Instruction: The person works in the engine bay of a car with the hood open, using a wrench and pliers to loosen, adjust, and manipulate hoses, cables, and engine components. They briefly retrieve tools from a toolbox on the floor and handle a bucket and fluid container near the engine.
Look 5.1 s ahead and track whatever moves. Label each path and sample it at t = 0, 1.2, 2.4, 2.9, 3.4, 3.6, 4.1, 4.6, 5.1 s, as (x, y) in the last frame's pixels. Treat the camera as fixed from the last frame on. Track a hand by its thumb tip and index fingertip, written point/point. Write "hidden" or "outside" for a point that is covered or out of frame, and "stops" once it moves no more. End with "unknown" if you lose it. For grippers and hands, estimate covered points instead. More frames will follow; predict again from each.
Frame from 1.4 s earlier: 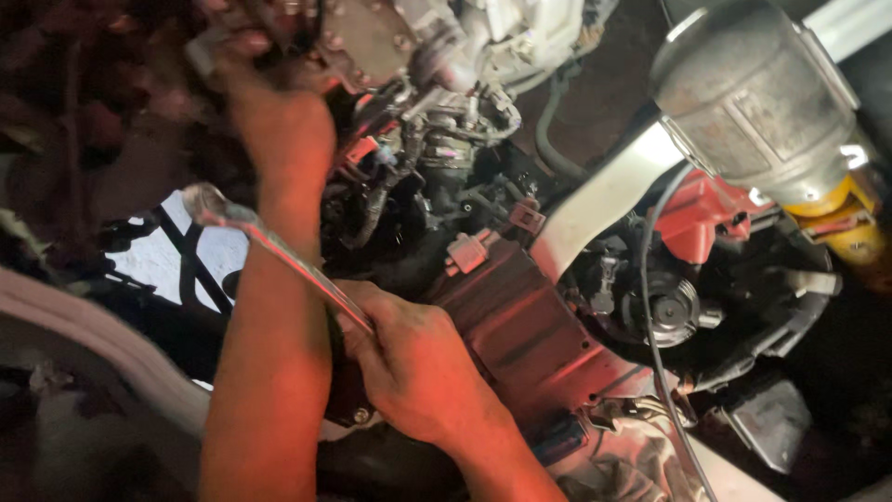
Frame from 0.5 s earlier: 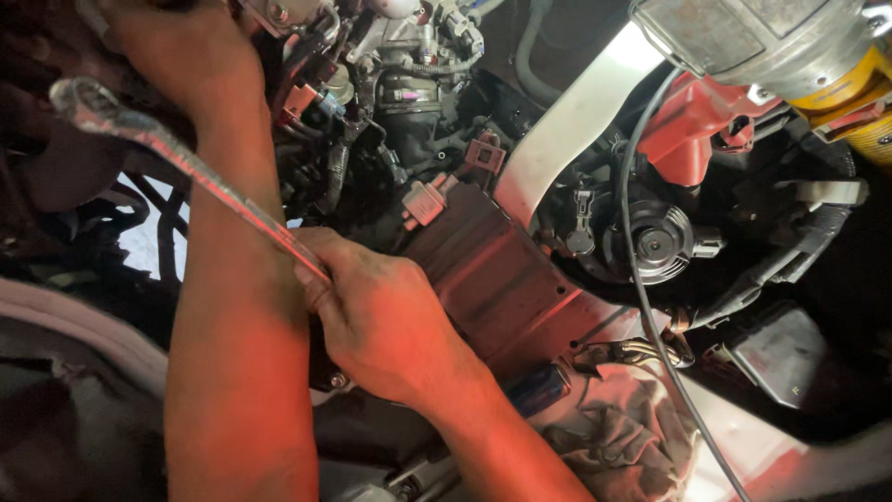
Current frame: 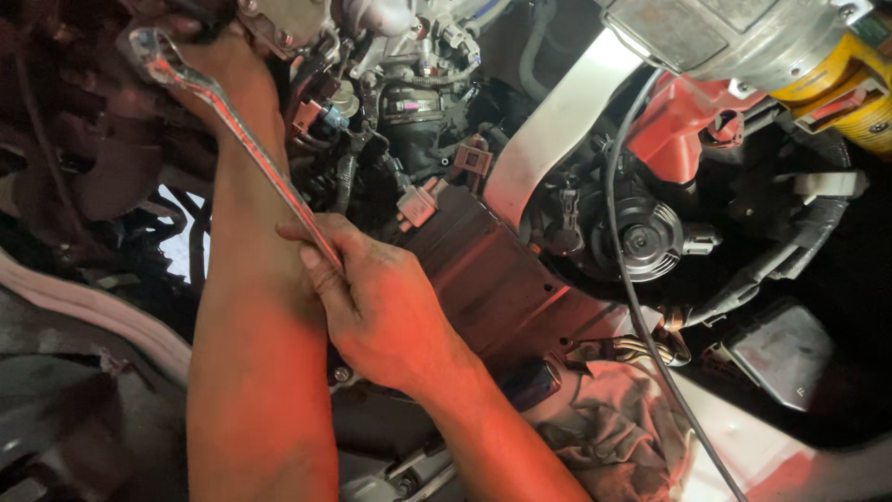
long steel ring wrench: (254, 153) (274, 146) (387, 118) (422, 104) (424, 111) (431, 106) (429, 114) (429, 121) (437, 123)
left hand: (229, 11)/(190, 8) (216, 12)/(187, 10) (261, 6)/(235, 13) (288, 4)/(236, 13) outside/(268, 5) outside outside outside (271, 8)/outside
right hand: (308, 252)/(289, 222) (312, 245)/(290, 221) (347, 215)/(331, 195) (375, 208)/(363, 188) (380, 201)/(374, 183) (387, 197)/(381, 179) (383, 203)/(374, 184) (379, 209)/(369, 190) (390, 209)/(380, 192)

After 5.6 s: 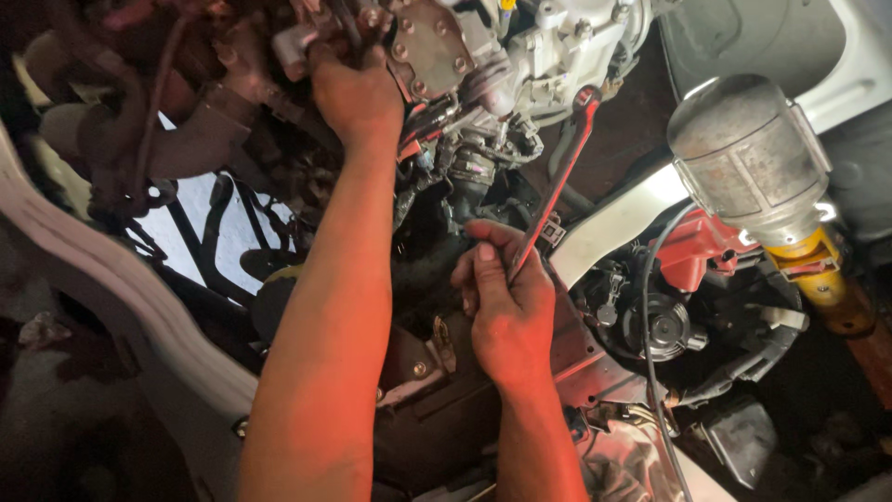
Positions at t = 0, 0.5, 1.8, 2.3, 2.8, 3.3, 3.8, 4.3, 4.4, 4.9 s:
long steel ring wrench: (551, 195) (555, 193) (543, 192) hidden hidden hidden hidden (569, 312) (586, 317) hidden
work lamp with metal shade and yellow handle: (764, 179) (764, 179) (764, 179) hidden hidden hidden hidden hidden hidden (584, 116)
left hand: (374, 51)/(346, 38) (368, 53)/(341, 36) (358, 53)/(332, 36) outside outside (516, 268)/(494, 256) (523, 310)/(512, 321) (554, 315)/(530, 314) (564, 322)/(538, 320) (597, 389)/(593, 366)

